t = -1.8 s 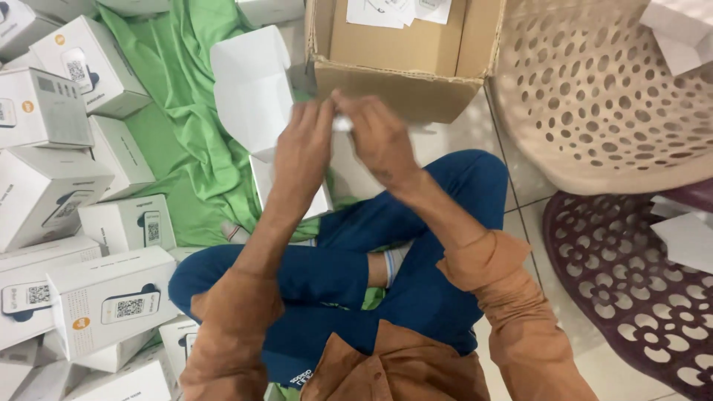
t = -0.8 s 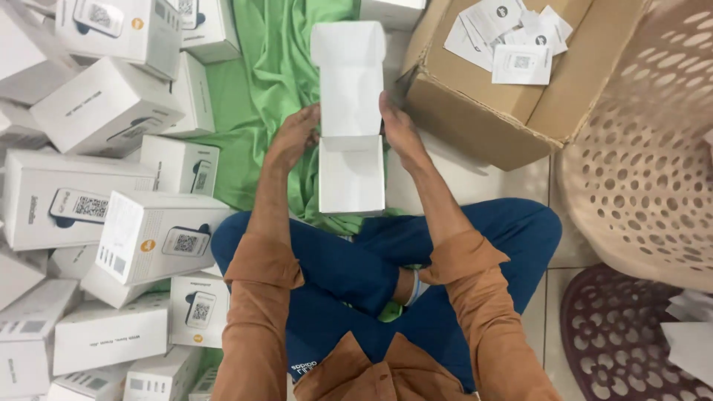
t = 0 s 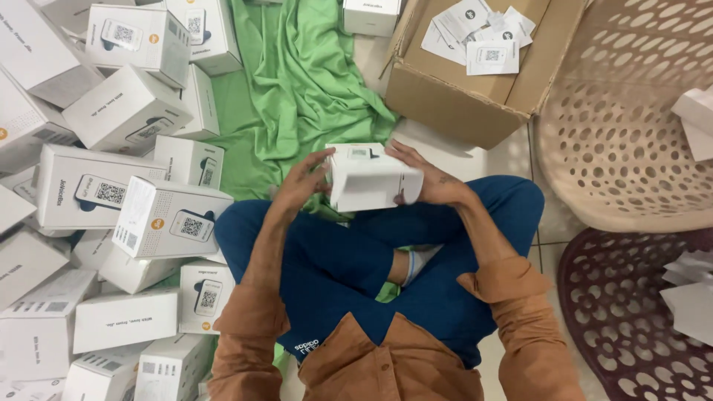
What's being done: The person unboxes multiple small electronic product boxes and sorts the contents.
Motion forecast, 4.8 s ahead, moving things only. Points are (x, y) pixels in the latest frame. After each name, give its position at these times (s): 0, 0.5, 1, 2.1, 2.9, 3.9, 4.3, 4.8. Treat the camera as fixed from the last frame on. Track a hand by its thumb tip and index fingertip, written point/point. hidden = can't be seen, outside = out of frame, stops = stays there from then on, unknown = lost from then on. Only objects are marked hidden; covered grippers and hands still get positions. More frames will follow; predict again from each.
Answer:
white product box with QR picture: (371, 177) (366, 167) (366, 166) (359, 140) outside stops
white product box with QR picture: (173, 219) (173, 219) (173, 219) (173, 219) (173, 216) (357, 163) (369, 174) (359, 154)
left hand: (328, 169)/(332, 150) (332, 178)/(329, 154) (340, 180)/(328, 139) (338, 150)/(325, 113) (204, 182)/(164, 170) (341, 177)/(309, 151) (332, 143)/(337, 134) (310, 138)/(300, 135)
right hand: (401, 203)/(389, 146) (387, 203)/(394, 151) (388, 196)/(397, 140) (378, 161)/(366, 109) (246, 158)/(231, 123) (418, 191)/(422, 184) (400, 204)/(390, 185) (360, 172)/(350, 134)

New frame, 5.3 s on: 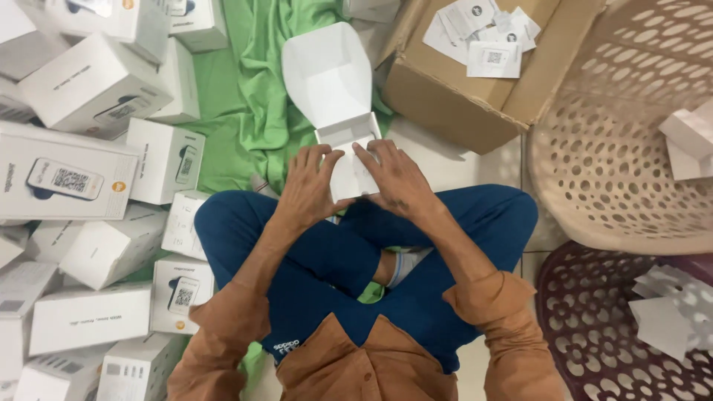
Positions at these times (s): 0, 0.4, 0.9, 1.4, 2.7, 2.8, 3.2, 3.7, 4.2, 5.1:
white product box with QR picture: (349, 150) (349, 150) (349, 150) (349, 150) (349, 150) (349, 150) (349, 150) (349, 150) (349, 150) (375, 178)
white cardboard insert with round hole: (352, 173) (546, 284) (653, 324) (667, 321) stops
folded white cardboard tray insert: hidden (406, 172) (406, 172) (368, 173) (650, 121) stops
white paper leaflet with QR code: hidden hidden hidden hidden (419, 162) (408, 171) (361, 154) (447, 108) (503, 79) (496, 80)
left hand: (352, 203)/(340, 153) (559, 309)/(604, 254) (653, 328)/(687, 310) (365, 182)/(364, 162) (473, 171)/(478, 158) (407, 166)/(406, 150) (353, 160)/(349, 147) (448, 117)/(453, 98) (434, 42)/(439, 9) (351, 185)/(353, 155)
right hand: (372, 199)/(357, 146) (540, 320)/(588, 291) (662, 339)/outside (403, 191)/(399, 172) (500, 167)/(511, 148) (428, 179)/(428, 156) (363, 168)/(356, 146) (472, 119)/(472, 103) (513, 63)/(522, 46) (402, 169)/(395, 147)

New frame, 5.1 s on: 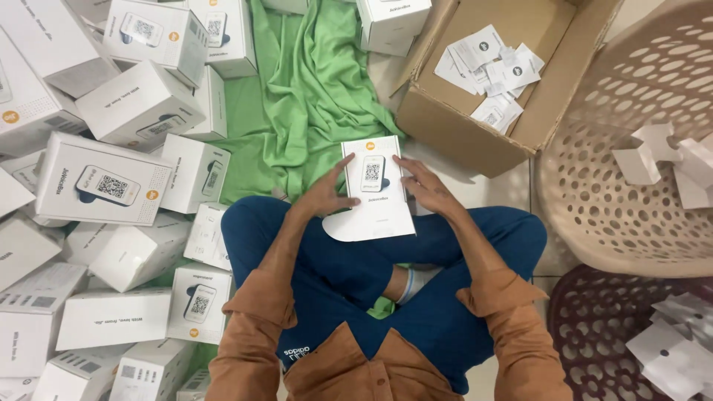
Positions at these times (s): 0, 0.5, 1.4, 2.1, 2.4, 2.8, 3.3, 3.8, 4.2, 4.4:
white product box with QR picture: (374, 187) (375, 174) (382, 158) (383, 141) (370, 137) outside outside outside outside hidden
white product box with QR picture: (139, 106) (139, 106) (139, 106) (139, 106) (139, 106) (139, 106) (107, 91) (182, 93) (390, 184) (385, 187)
left hand: (351, 192)/(353, 164) (331, 169)/(339, 154) (351, 174)/(350, 136) (352, 161)/(356, 123) (345, 154)/(333, 129) (328, 9)/outside (86, 85)/(63, 85) (133, 118)/(68, 72) (346, 194)/(334, 153) (354, 182)/(344, 151)
right hand: (401, 178)/(394, 157) (411, 201)/(404, 153) (409, 177)/(410, 138) (404, 173)/(406, 130) (379, 175)/(387, 121) (384, 22)/outside (167, 79)/(158, 26) (201, 119)/(171, 57) (404, 163)/(401, 142) (410, 182)/(411, 172)

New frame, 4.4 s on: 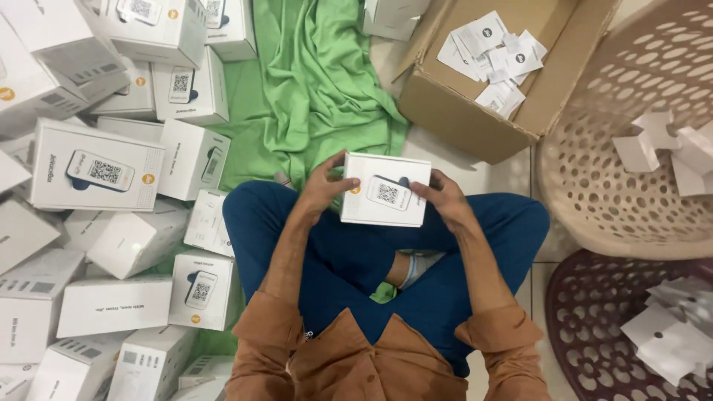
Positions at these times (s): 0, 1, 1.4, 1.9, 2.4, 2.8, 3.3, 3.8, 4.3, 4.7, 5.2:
white product box with QR picture: (385, 189) (375, 167) (369, 158) stops
white cardboard insert with round hole: hidden (371, 162) (371, 162) (382, 165) (476, 222) (622, 329) (700, 366) (671, 345) stops
folded white cardboard tray insert: hidden hidden hidden hidden (402, 181) (402, 181) (402, 181) (369, 168) (404, 190) (584, 191) (682, 189)
left hand: (357, 183)/(348, 152) (353, 130)/(363, 128) (315, 129)/(309, 125) (355, 191)/(355, 165) (435, 186)/(433, 184) (623, 323)/(624, 276) (607, 325)/(613, 316) (362, 175)/(358, 152) (404, 165)/(404, 159) (619, 184)/(634, 163) (577, 182)/(604, 165)
right hand: (413, 186)/(413, 176) (396, 165)/(387, 144) (378, 180)/(363, 143) (397, 178)/(390, 164) (456, 265)/(500, 206) (634, 362)/(638, 341) (688, 373)/(696, 386) (387, 176)/(380, 166) (441, 212)/(434, 201) (611, 214)/(648, 203) (621, 198)/(657, 201)

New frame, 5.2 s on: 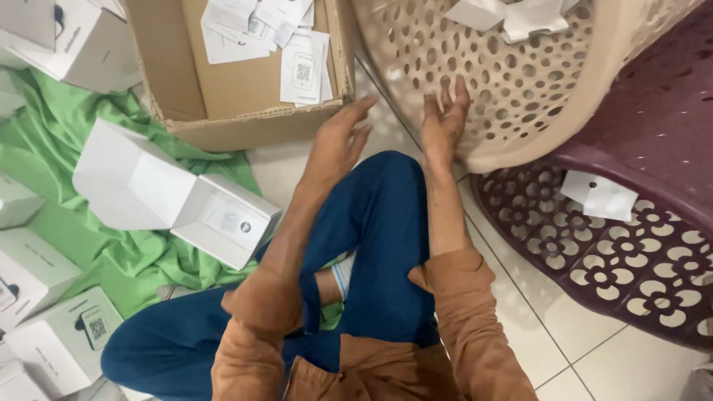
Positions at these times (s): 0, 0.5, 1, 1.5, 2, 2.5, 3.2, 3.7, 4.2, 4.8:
white product box with QR picture: (221, 219) (221, 219) (221, 219) (221, 219) (221, 219) (228, 205) (197, 224) (198, 225) (187, 229) (165, 231)
white paper leaflet with round logo: (233, 221) (230, 207) (233, 220) (286, 36) stops
left hand: (366, 130)/(371, 101) (199, 243)/(189, 230) (194, 251)/(190, 246) (253, 81)/(238, 33) (107, 237)/(113, 232) (172, 229)/(155, 213) (154, 262)/(150, 238) (162, 264)/(132, 234) (161, 256)/(147, 241) (160, 256)/(152, 242)
right hand: (431, 100)/(464, 76) (216, 240)/(190, 227) (210, 236)/(206, 232) (274, 78)/(262, 25) (157, 164)/(159, 155) (213, 183)/(190, 166) (244, 262)/(197, 206) (229, 236)/(221, 201) (226, 232)/(205, 190) (216, 233)/(183, 196)

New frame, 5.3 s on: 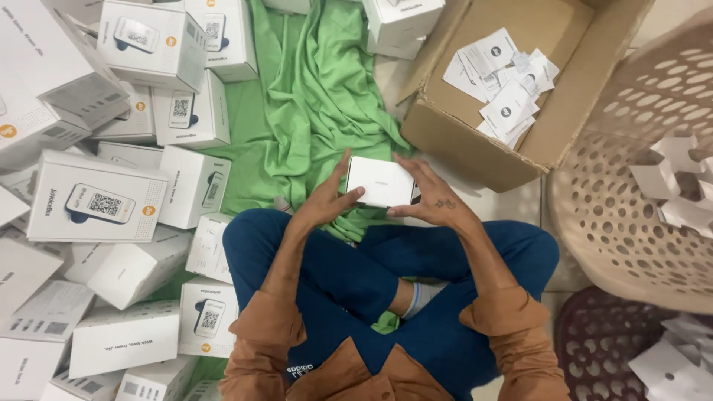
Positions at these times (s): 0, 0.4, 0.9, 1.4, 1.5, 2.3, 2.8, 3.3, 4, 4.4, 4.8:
white product box with QR picture: (380, 183) outside outside outside outside hidden hidden hidden hidden hidden hidden
white product box with QR picture: (98, 197) (98, 197) (98, 197) (96, 192) (113, 189) (398, 194) (386, 192) (377, 180) (376, 185) (374, 186) (382, 191)
white cardboard insert with round hole: hidden hidden hidden hidden hidden hidden hidden (376, 188) (372, 192) (373, 192) (384, 204)
left hand: (363, 191)/(350, 154) (307, 38)/outside (161, 176)/(142, 164) (90, 222)/(22, 229) (115, 231)/(38, 234) (384, 227)/(361, 223) (385, 253)/(382, 231) (382, 232)/(381, 209) (359, 218)/(354, 197) (360, 219)/(353, 188) (357, 209)/(346, 178)
right hand: (391, 211)/(397, 153) (347, 48)/outside (208, 184)/(195, 145) (147, 220)/(152, 175) (161, 214)/(166, 169) (428, 201)/(428, 170) (408, 218)/(409, 167) (409, 187)/(437, 140) (380, 218)/(375, 172) (386, 210)/(378, 173) (386, 241)/(383, 183)

